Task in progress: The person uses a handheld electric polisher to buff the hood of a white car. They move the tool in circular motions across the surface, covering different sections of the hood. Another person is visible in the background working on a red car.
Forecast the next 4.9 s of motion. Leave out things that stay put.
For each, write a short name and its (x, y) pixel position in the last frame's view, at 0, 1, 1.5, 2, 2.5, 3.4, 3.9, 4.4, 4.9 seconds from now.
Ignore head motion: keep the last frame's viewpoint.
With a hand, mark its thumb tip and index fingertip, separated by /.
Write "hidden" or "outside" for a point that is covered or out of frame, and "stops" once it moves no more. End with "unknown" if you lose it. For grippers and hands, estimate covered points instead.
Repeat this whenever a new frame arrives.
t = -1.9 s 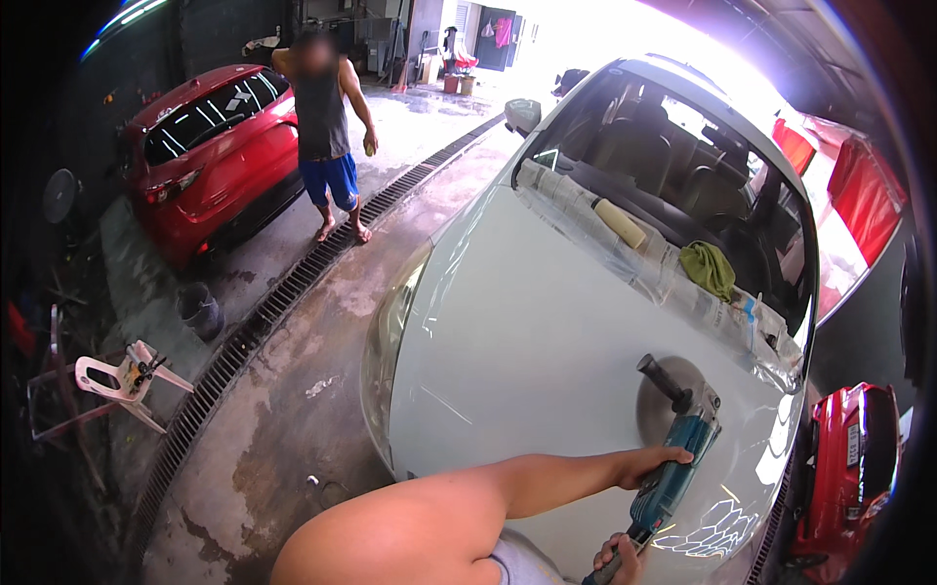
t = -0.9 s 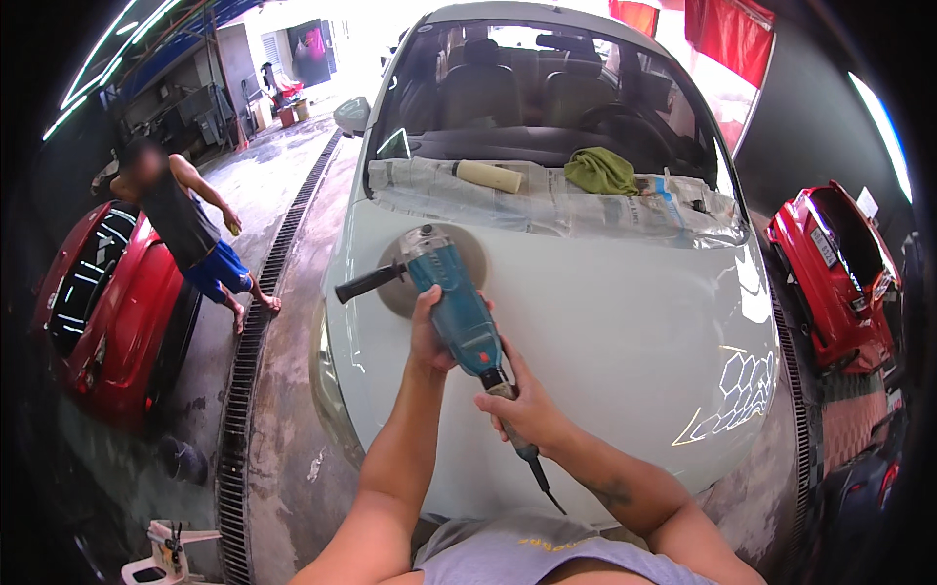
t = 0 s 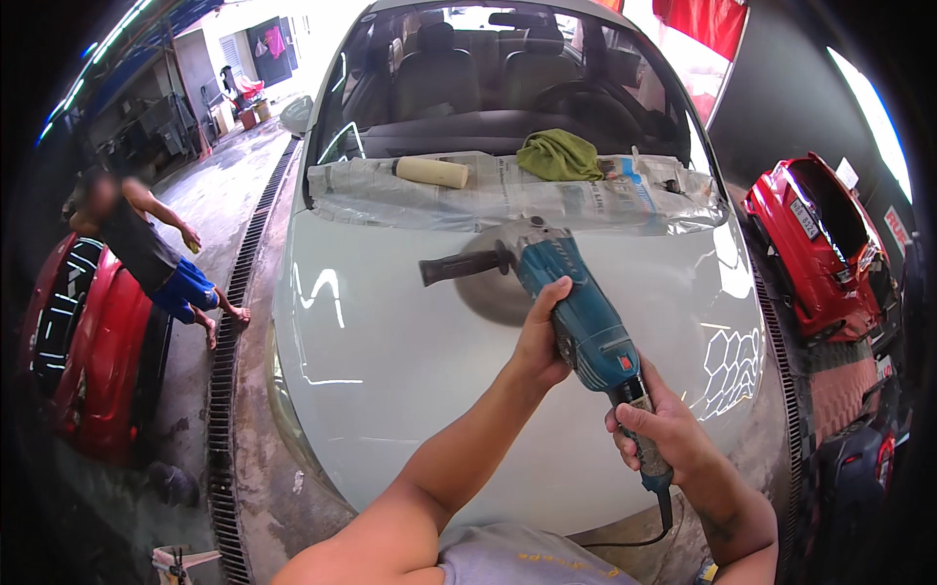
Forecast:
teal electric polisher: (564, 297) (443, 308) (646, 336) (456, 349) (398, 387) (545, 404) (396, 422) (680, 440) (644, 454)
left hand: (564, 276)/(589, 286) (424, 287)/(472, 292) (657, 335)/(665, 348) (445, 341)/(485, 342) (373, 381)/(417, 365) (451, 379)/(433, 357) (329, 423)/(307, 419) (654, 415)/(630, 394) (619, 435)/(592, 414)
right hand: (618, 407)/(623, 348) (488, 424)/(506, 354) (641, 460)/(657, 423) (489, 484)/(513, 412) (459, 506)/(469, 431) (561, 541)/(578, 473) (474, 533)/(485, 465) (672, 523)/(667, 512) (645, 541)/(632, 526)

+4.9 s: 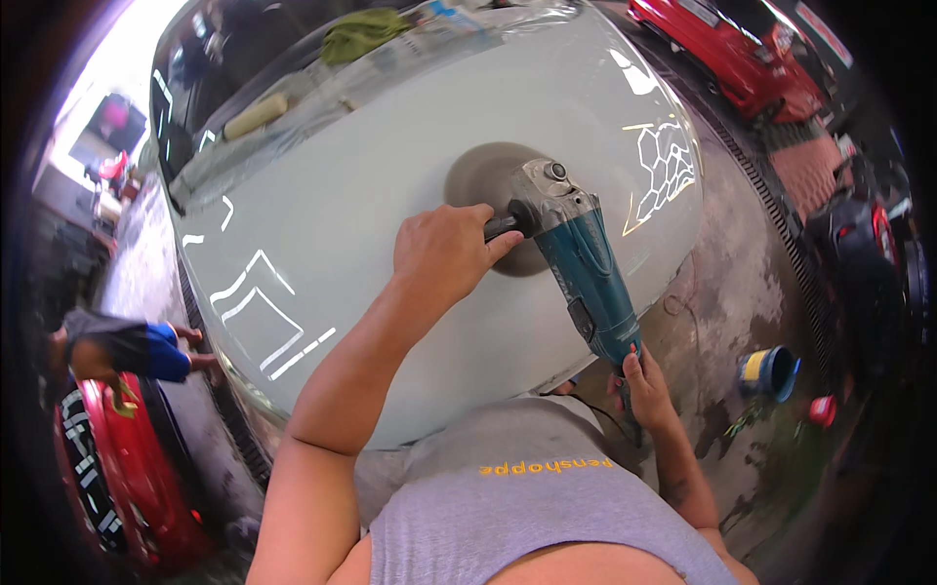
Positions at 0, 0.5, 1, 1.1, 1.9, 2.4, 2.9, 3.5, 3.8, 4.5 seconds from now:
teal electric polisher: (571, 252) (553, 302) (627, 172) (623, 142) (608, 94) (660, 234) (616, 174) (553, 64) (584, 115) (630, 288)
left hand: (516, 238)/(483, 232) (484, 339)/(461, 316) (553, 176)/(556, 173) (551, 143)/(554, 141) (540, 91)/(545, 86) (585, 219)/(589, 213) (528, 165)/(530, 159) (485, 61)/(489, 57) (503, 114)/(506, 108) (550, 257)/(557, 253)
right hand: (629, 352)/(614, 342) (651, 371)/(636, 379) (726, 235)/(709, 275) (726, 198)/(712, 240) (719, 141)/(709, 188) (741, 303)/(711, 348) (715, 247)/(706, 279) (666, 103)/(675, 141) (692, 173)/(698, 211) (694, 370)/(676, 390)

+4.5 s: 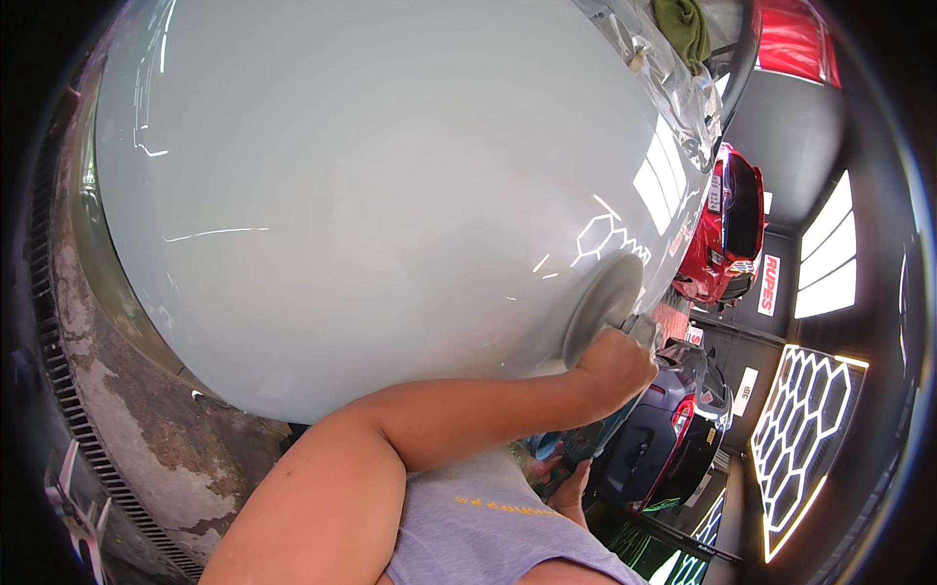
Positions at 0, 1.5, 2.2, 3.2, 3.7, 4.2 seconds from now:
teal electric polisher: (612, 402) (616, 372) (660, 281) (697, 252) (630, 337) (596, 379)
left hand: (622, 373)/(624, 372) (609, 355)/(610, 351) (646, 252)/(657, 231) (682, 206)/(686, 193) (618, 320)/(626, 301) (567, 382)/(594, 355)
right hand: (593, 460)/(561, 458) (580, 434)/(567, 430) (609, 382)/(614, 383) (662, 352)/(667, 349) (579, 414)/(578, 416) (548, 453)/(547, 453)

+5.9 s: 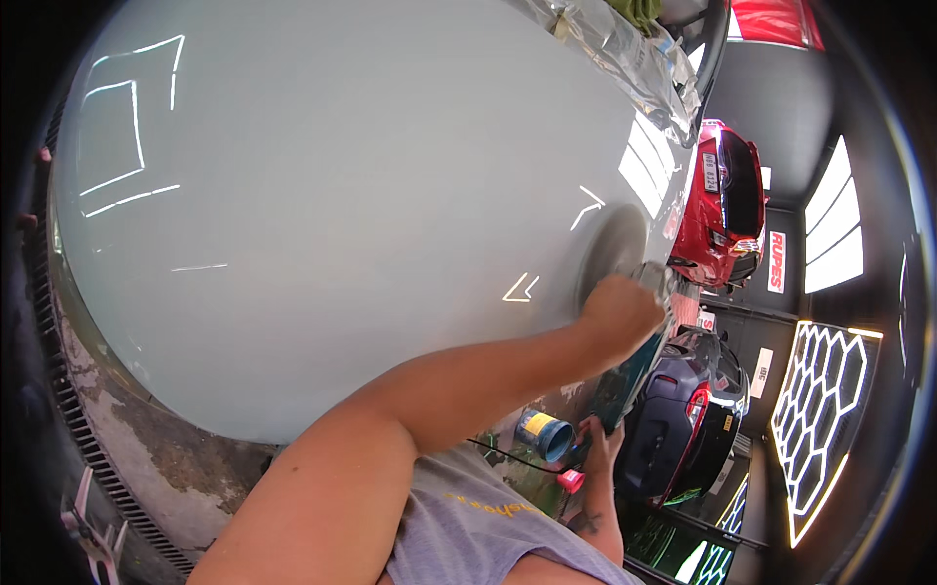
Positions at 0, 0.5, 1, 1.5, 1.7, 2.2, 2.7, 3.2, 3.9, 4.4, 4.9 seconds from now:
teal electric polisher: (634, 355) (657, 305) (564, 418) (496, 395) (561, 396) (568, 409) (549, 393) (611, 389) (548, 429) (549, 431) (486, 409)
left hand: (635, 321)/(635, 319) (649, 274)/(648, 274) (550, 408)/(559, 397) (453, 427)/(466, 402) (547, 400)/(559, 375) (570, 408)/(577, 383) (525, 393)/(544, 365) (621, 359)/(628, 337) (541, 424)/(548, 412) (538, 430)/(546, 416) (422, 425)/(439, 389)
right hand: (592, 417)/(596, 411) (608, 386)/(609, 390) (502, 468)/(501, 469) (474, 468)/(500, 433) (509, 459)/(522, 441) (507, 473)/(516, 455) (498, 469)/(530, 435) (566, 449)/(561, 436) (491, 474)/(497, 470) (491, 476)/(493, 477) (496, 487)/(482, 457)

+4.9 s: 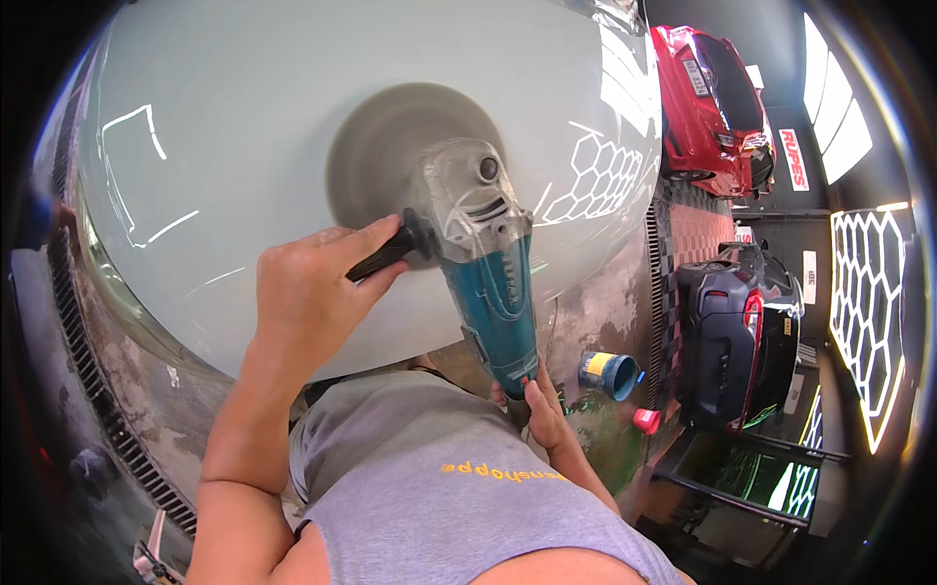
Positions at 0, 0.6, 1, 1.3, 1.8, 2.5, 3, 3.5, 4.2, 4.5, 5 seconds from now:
teal electric polisher: (483, 271) (638, 210) (604, 241) (550, 239) (374, 220) (608, 219) (518, 132) (271, 189) (538, 216) (483, 217) (215, 141)
left hand: (402, 270)/(403, 220) (626, 162)/(623, 161) (563, 209)/(571, 198) (469, 236)/(477, 195) (256, 255)/(233, 209) (628, 185)/(632, 160) (515, 169)/(496, 162) (217, 198)/(325, 148) (574, 245)/(562, 226) (524, 246)/(512, 200) (122, 187)/(221, 109)
right hand: (532, 377)/(515, 355) (644, 304)/(618, 320) (572, 347)/(576, 349) (537, 363)/(544, 354) (444, 369)/(471, 309) (583, 294)/(591, 290) (501, 290)/(522, 256) (376, 341)/(401, 233) (555, 342)/(556, 289) (539, 343)/(542, 264) (372, 279)/(324, 161)

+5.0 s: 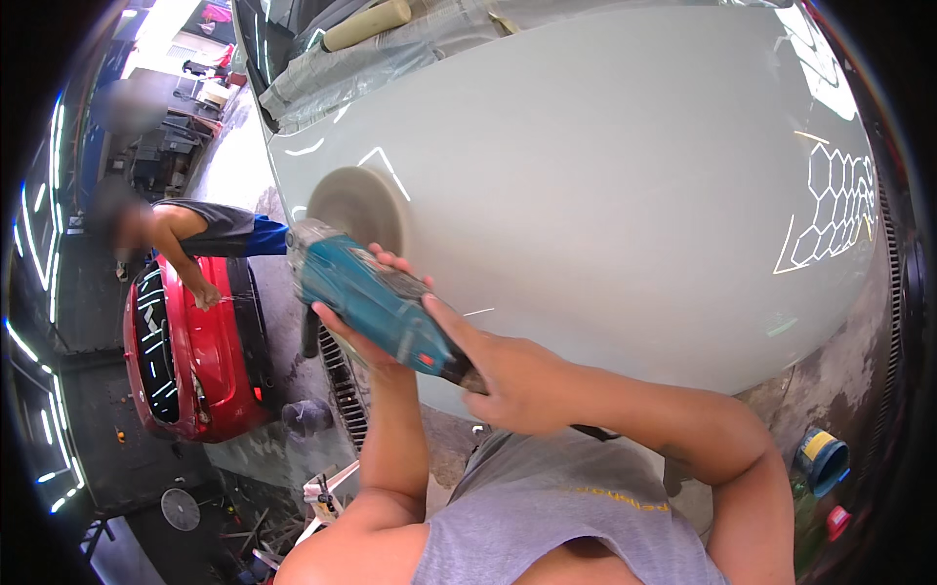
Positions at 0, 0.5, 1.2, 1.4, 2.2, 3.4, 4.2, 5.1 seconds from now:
teal electric polisher: (359, 290) (347, 213) (386, 193) (327, 196) (577, 216) (384, 356) (663, 282) (637, 191)
left hand: (309, 311)/(371, 245) (287, 227)/(360, 171) (309, 193)/(396, 147) (268, 208)/(335, 164) (532, 217)/(616, 197) (330, 374)/(385, 311) (601, 238)/(674, 235) (544, 115)/(634, 133)
right hand: (476, 396)/(447, 294) (434, 328)/(426, 222) (472, 336)/(477, 215) (393, 309)/(394, 211) (654, 428)/(679, 313) (498, 447)/(463, 358) (667, 458)/(703, 356) (660, 380)/(694, 267)

